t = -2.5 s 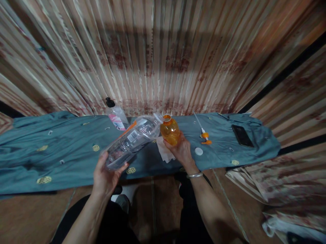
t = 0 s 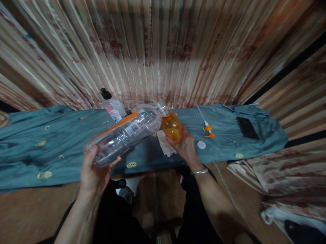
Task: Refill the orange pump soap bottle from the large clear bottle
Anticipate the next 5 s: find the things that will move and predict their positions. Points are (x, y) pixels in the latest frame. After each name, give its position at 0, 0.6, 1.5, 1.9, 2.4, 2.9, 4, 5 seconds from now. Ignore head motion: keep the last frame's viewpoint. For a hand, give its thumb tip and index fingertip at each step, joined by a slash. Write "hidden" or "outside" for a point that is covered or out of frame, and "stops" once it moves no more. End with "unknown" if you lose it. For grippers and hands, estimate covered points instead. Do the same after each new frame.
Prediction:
large clear bottle with orange label: (126, 134) (127, 134) (131, 132) (130, 131) (133, 127) (133, 124) (136, 126) (131, 127)
left hand: (104, 143)/(104, 136) (103, 143)/(105, 136) (106, 142)/(106, 133) (107, 142)/(106, 132) (110, 134)/(110, 128) (111, 129)/(111, 127) (115, 133)/(114, 134) (111, 132)/(111, 129)

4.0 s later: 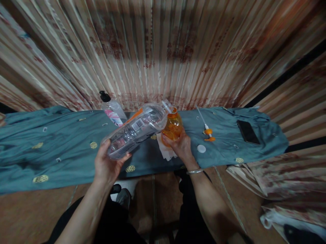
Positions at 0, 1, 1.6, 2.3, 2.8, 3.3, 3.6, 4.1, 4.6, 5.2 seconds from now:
large clear bottle with orange label: (136, 130) (131, 131) (127, 133) (127, 133) (128, 132) (128, 132) (129, 132) (130, 131) stops
left hand: (114, 137)/(113, 137) (110, 137)/(111, 133) (103, 141)/(102, 132) (104, 141)/(100, 131) (103, 139)/(104, 135) (105, 139)/(103, 135) (106, 139)/(101, 131) (106, 138)/(103, 132) (108, 138)/(103, 130) (109, 137)/(104, 125)

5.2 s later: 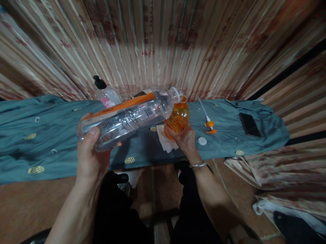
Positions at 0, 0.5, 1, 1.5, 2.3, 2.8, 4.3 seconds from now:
large clear bottle with orange label: (129, 119) (129, 119) (134, 119) (135, 117) (132, 118) (127, 120) (121, 126)
left hand: (103, 125)/(98, 112) (104, 125)/(98, 115) (106, 126)/(102, 118) (109, 124)/(110, 120) (105, 124)/(105, 120) (99, 126)/(97, 118) (93, 130)/(89, 118)

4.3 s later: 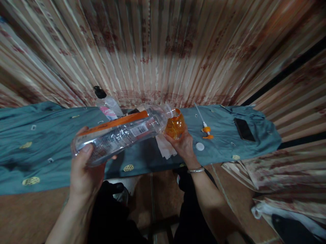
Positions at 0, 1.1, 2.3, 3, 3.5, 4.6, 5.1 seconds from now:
large clear bottle with orange label: (122, 136) (130, 131) (122, 135) stops
left hand: (95, 142)/(91, 129) (105, 139)/(101, 128) (95, 145)/(91, 131) (95, 146)/(89, 133) (94, 147)/(91, 133) (96, 147)/(92, 137) (95, 146)/(91, 134)

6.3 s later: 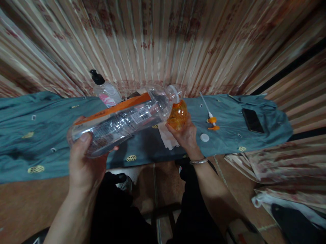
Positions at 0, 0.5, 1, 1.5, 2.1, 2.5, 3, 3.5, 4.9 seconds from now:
left hand: (94, 130)/(90, 121) (95, 131)/(88, 121) (94, 131)/(89, 122) (94, 131)/(92, 123) (96, 132)/(87, 118) (96, 130)/(92, 119) (98, 128)/(95, 120) (99, 129)/(98, 120) (99, 129)/(103, 128)
right hand: (165, 124)/(179, 111) (163, 125)/(181, 110) (166, 127)/(186, 109) (188, 126)/(198, 108) (161, 122)/(191, 98) (164, 122)/(180, 107) (165, 122)/(176, 108) (164, 122)/(176, 106) (162, 124)/(171, 107)

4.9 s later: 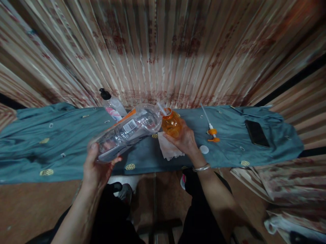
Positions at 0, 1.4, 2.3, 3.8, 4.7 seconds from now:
large clear bottle with orange label: (127, 132) (121, 138) (121, 140) (129, 137) (128, 137)
left hand: (102, 141)/(107, 138) (95, 150)/(103, 140) (96, 149)/(105, 136) (104, 146)/(107, 140) (109, 146)/(104, 143)

